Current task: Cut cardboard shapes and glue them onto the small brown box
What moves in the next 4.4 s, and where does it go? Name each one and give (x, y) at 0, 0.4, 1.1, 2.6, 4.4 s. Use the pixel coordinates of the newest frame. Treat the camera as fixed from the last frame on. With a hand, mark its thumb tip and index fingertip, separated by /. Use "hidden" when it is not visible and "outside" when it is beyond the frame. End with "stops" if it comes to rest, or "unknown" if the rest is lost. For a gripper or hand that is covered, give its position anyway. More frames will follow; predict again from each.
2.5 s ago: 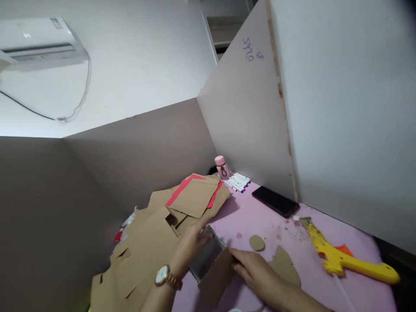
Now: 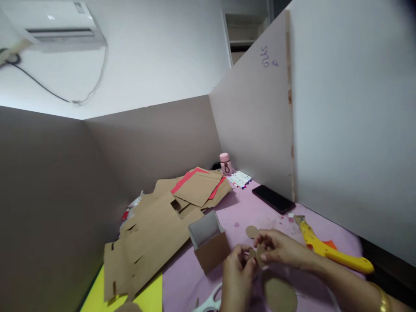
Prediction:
small cardboard ear shape: (261, 256) (214, 225) (216, 232) (214, 231) (270, 254)
small cardboard ear shape: (252, 257) (198, 233) (197, 241) (201, 242) (251, 268)
left hand: (253, 262)/(255, 253) (194, 234)/(199, 230) (200, 246)/(205, 245) (198, 245)/(200, 242) (196, 222)/(193, 218)
right hand: (263, 261)/(257, 251) (216, 223)/(211, 226) (218, 232)/(212, 236) (218, 228)/(214, 227) unknown

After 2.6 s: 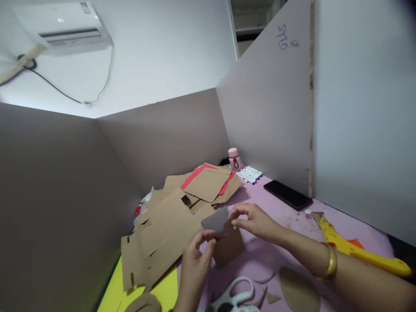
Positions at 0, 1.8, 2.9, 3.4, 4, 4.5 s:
yellow hot glue gun: (344, 249) hidden (267, 255) (263, 258) (256, 264) (257, 263)
small cardboard ear shape: (229, 224) (287, 249) stops
small cardboard ear shape: (215, 236) (268, 263) hidden hidden hidden hidden
left hand: (213, 238)/(215, 235) (209, 216)/(205, 212) (214, 216)/(208, 208) (215, 215)/(224, 223) stops

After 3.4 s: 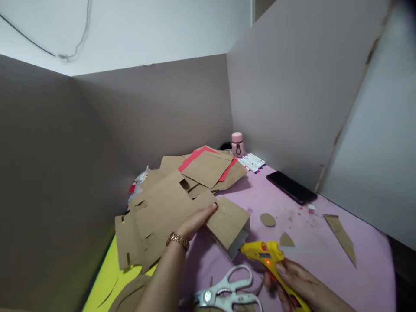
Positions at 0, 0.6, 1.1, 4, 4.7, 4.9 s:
yellow hot glue gun: (273, 258) (263, 263) (265, 262) (273, 249) (277, 248) (278, 248)
right hand: (271, 263)/(266, 285) (262, 269)/(264, 291) (266, 270)/(256, 273) (273, 257)/(272, 270) unknown

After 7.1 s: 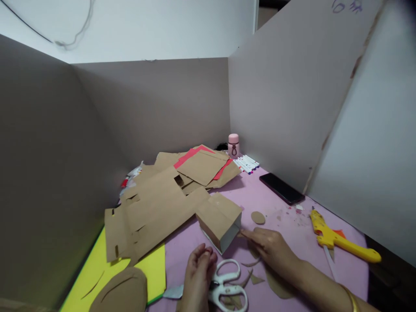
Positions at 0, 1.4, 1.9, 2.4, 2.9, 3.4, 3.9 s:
small cardboard ear shape: (254, 250) hidden hidden hidden (257, 252) (235, 244) (228, 244)
right hand: (255, 241)/(239, 236) (241, 235)/(233, 241) (240, 237)/(235, 243) (245, 237)/(237, 238) (263, 254)/(254, 248) (237, 248)/(232, 255) (234, 251)/(229, 256)

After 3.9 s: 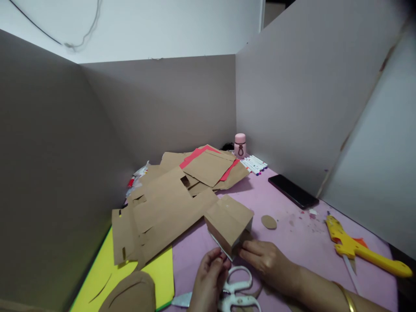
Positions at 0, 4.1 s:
left hand: (222, 256)/(218, 252) (226, 271)/(230, 256)

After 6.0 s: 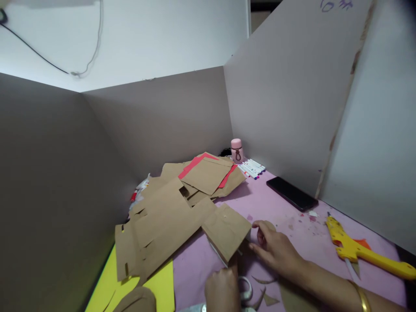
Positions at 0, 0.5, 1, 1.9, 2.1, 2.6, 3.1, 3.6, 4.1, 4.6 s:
small brown cardboard box: (227, 233) (227, 227) (228, 226) (227, 226) (227, 226) (227, 223) (230, 240) (228, 244) stops
small cardboard ear shape: (245, 247) (244, 246) (243, 245) (243, 246) (244, 245) (243, 247) (238, 225) (237, 235) (238, 237) (239, 239)
small cardboard ear shape: (233, 261) (231, 255) (233, 255) (232, 256) (233, 256) (230, 254) (220, 232) (218, 240) (218, 246) (219, 248)
left hand: (225, 275)/(234, 263) (219, 268)/(229, 252) (221, 270)/(230, 252) (221, 271)/(230, 251) (221, 269)/(230, 248) (216, 246)/(217, 241) (209, 223)/(208, 214) (213, 231)/(212, 223) (218, 239)/(224, 243) (223, 245)/(226, 245)
right hand: (253, 244)/(251, 236) (250, 239)/(250, 243) (257, 258)/(244, 253) (260, 257)/(247, 252) (258, 255)/(242, 250) (247, 232)/(247, 237) (238, 213)/(244, 220) (236, 240)/(242, 247) (237, 244)/(242, 251) (240, 246)/(235, 249)

